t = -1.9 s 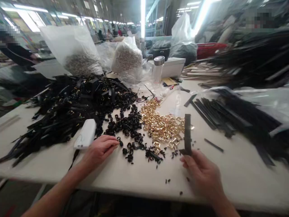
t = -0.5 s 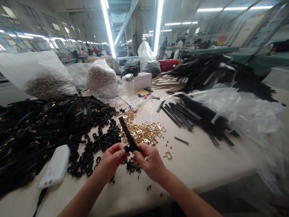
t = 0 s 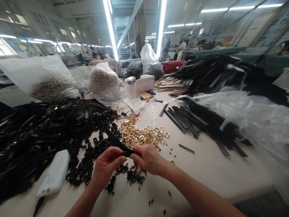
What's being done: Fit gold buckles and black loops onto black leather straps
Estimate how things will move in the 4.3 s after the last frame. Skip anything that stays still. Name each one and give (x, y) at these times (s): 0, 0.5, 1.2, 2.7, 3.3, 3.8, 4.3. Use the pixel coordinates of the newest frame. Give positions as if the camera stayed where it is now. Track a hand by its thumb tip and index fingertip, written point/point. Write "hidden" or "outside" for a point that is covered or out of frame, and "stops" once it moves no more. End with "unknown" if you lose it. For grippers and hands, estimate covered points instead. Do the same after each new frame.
black leather strap: (119, 144) (123, 145) (124, 142) (117, 146) (113, 150) (72, 147) hidden
left hand: (125, 158)/(120, 154) (126, 160)/(125, 158) (127, 154)/(125, 153) (119, 145)/(121, 145) (126, 150)/(129, 148) (89, 141)/(92, 140) unknown
right hand: (131, 156)/(133, 161) (131, 156)/(135, 161) (130, 152)/(135, 157) (131, 152)/(135, 157) (128, 153)/(125, 154) unknown

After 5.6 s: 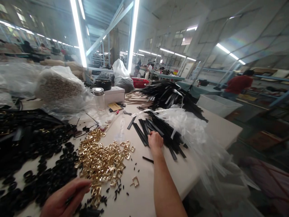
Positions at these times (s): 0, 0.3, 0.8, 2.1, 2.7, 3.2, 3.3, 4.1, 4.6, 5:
black leather strap: hidden hidden (134, 136) (94, 169) (92, 175) (106, 156) (109, 166) (103, 172) (104, 170) (103, 174)
right hand: (150, 135)/(150, 135) (149, 135)/(149, 133) (144, 134)/(145, 136) (104, 162)/(107, 169) (88, 178)/(88, 173) (104, 153)/(96, 158) (104, 153)/(99, 163) (91, 178)/(91, 175) (92, 176)/(92, 172) (92, 176)/(97, 179)

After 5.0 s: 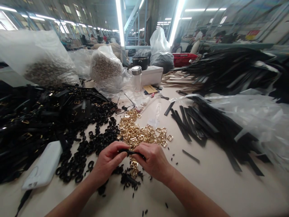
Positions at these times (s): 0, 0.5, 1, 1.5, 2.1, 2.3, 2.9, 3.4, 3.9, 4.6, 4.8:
black leather strap: (142, 156) (149, 143) (141, 155) (143, 156) (149, 148) (148, 149) (146, 151) (146, 152) (145, 153) (148, 152) (147, 154)
small black loop: hidden hidden hidden hidden (111, 162) (111, 158) (128, 149) (127, 149) (125, 152) (128, 154) (130, 155)
left hand: (125, 152)/(128, 149) (125, 164)/(126, 169) (125, 148)/(124, 156) (125, 151)/(125, 160) (117, 163)/(116, 165) (120, 156)/(120, 159) (126, 148)/(123, 151) (127, 150)/(125, 147) (126, 152)/(123, 151) (127, 154)/(128, 152) (129, 155)/(129, 153)
right hand: (132, 153)/(136, 157) (141, 143)/(143, 146) (129, 158)/(130, 150) (131, 157)/(135, 158) (138, 146)/(141, 149) (136, 148)/(140, 150) (134, 151)/(138, 155) (135, 151)/(138, 153) (132, 155)/(138, 157) (135, 154)/(139, 160) (132, 156)/(133, 154)

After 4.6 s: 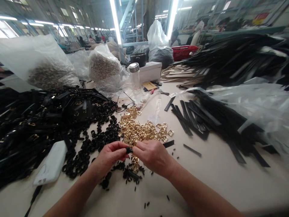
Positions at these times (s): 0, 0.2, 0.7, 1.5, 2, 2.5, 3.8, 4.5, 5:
black leather strap: (148, 148) (147, 149) (148, 152) (155, 138) (151, 142) (145, 149) (150, 148) (149, 150) (148, 153)
gold buckle: hidden hidden hidden (135, 161) (129, 153) (129, 150) (126, 147) (126, 146) (128, 152)
left hand: (127, 150)/(128, 148) (129, 151)/(129, 149) (129, 150)/(129, 151) (136, 163)/(135, 161) (132, 149)/(130, 151) (132, 150)/(129, 152) (125, 148)/(126, 145) (125, 146)/(126, 141) (127, 152)/(127, 154)
right hand: (135, 150)/(139, 156) (132, 151)/(133, 150) (127, 156)/(126, 143) (145, 138)/(143, 138) (139, 142)/(140, 143) (131, 151)/(134, 151) (138, 145)/(144, 151) (137, 147)/(141, 153) (138, 154)/(138, 159)

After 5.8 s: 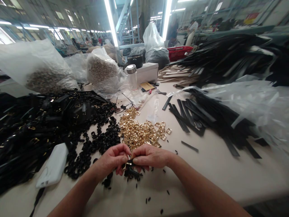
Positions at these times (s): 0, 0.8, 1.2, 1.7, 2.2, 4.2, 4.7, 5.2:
black leather strap: (140, 162) (139, 152) (137, 149) (132, 148) (132, 149) (134, 151) (132, 146) (132, 133)
gold buckle: (129, 162) (129, 147) (130, 147) (123, 143) (130, 147) (130, 150) (129, 148) (130, 148)
left hand: (128, 157)/(128, 155) (128, 150)/(129, 141) (129, 151)/(130, 143) (123, 143)/(123, 139) (130, 147)/(127, 148) unknown
right hand: (134, 163)/(136, 168) (132, 151)/(130, 156) (132, 149)/(131, 154) (134, 151)/(134, 156) (129, 153)/(130, 157) (135, 157)/(137, 158) (142, 136)/(140, 137) (127, 150)/(126, 146)

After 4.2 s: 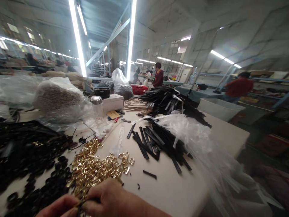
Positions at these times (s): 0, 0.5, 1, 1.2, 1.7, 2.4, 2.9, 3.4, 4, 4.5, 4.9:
black leather strap: (86, 204) (84, 197) (87, 176) (90, 164) (98, 153) (87, 161) (80, 170) (74, 177) (75, 186) (77, 183) (76, 180)
gold buckle: (80, 205) (79, 202) (81, 201) (81, 195) hidden hidden hidden hidden hidden hidden hidden
small black loop: hidden hidden hidden hidden hidden outside (67, 203) (75, 197) (78, 201) (83, 196) (84, 195)
right hand: (86, 213)/(89, 214) (99, 177)/(96, 179) (74, 206)/(73, 200) (80, 195)/(74, 195) (95, 176)/(92, 182) (90, 184)/(91, 188) (86, 192)/(85, 198) (80, 201)/(79, 209) (82, 204)/(81, 211) (86, 198)/(89, 204) (87, 201)/(86, 207)

